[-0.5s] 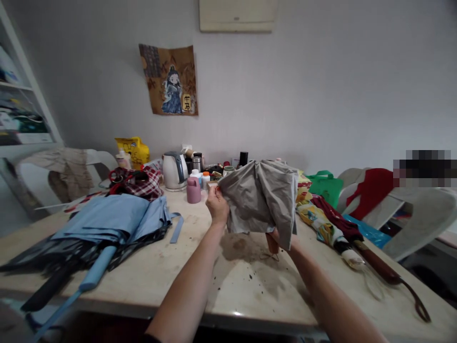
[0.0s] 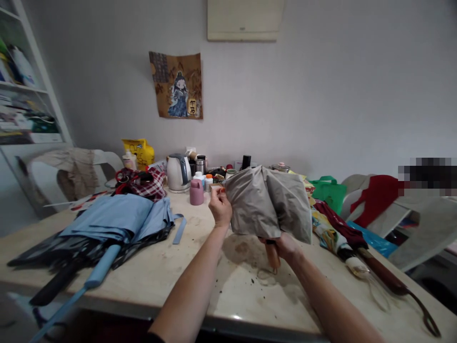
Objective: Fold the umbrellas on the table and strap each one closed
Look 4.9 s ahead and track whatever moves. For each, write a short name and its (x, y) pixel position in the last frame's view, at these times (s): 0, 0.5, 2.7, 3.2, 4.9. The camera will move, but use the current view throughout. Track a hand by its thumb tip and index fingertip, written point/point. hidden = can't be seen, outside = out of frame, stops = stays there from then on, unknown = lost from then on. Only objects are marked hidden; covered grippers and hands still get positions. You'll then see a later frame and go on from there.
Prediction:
grey folding umbrella with wooden handle: (266, 207) hidden (256, 214) (265, 219) (261, 222)
left hand: (220, 189)/(223, 190) (237, 189)/(238, 198) (241, 203)/(245, 201) (257, 209)/(257, 206) (250, 207)/(260, 207)

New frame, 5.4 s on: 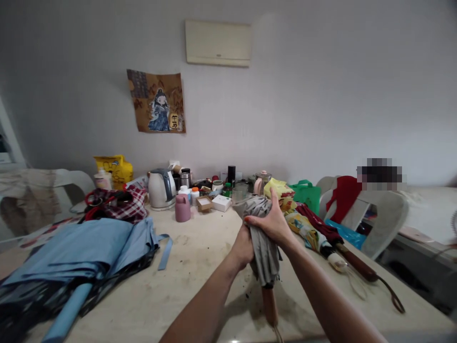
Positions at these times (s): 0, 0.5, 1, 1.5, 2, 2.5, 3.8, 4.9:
grey folding umbrella with wooden handle: (264, 244) (263, 233) (270, 231) (276, 235) (274, 230) (268, 226) (246, 220) (267, 229)
left hand: (270, 237)/(266, 221) (271, 247)/(265, 216) (277, 253)/(276, 233) (276, 266)/(286, 249) (264, 260)/(277, 255) (258, 246)/(267, 247) (235, 236)/(252, 237) (260, 244)/(269, 248)
right hand: (244, 215)/(267, 184) (263, 196)/(263, 179) unknown

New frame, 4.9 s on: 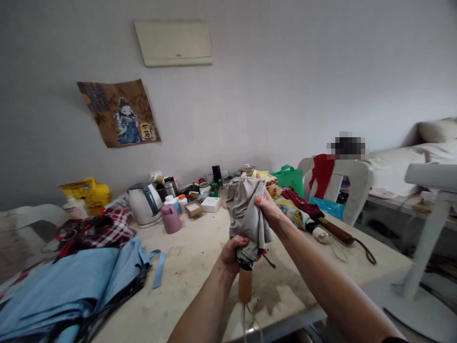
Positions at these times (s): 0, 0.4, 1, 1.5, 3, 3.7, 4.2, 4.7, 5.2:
grey folding umbrella with wooden handle: (247, 224) (247, 223) (249, 218) (253, 221) (248, 233) (253, 217) (242, 236) (233, 228) (227, 227)
left hand: (244, 240)/(254, 241) (259, 241)/(253, 230) (254, 243)/(253, 233) (259, 247)/(253, 228) (260, 249)/(257, 231) (240, 219)/(244, 217) (251, 253)/(257, 237) (239, 244)/(245, 243) (232, 238)/(239, 234)
right hand: (258, 200)/(249, 175) (237, 192)/(260, 164) (255, 182)/(255, 172) (249, 192)/(264, 173) (243, 195)/(246, 188) (251, 183)/(257, 176) (232, 199)/(235, 190) (244, 197)/(244, 185) (266, 224)/(276, 238)

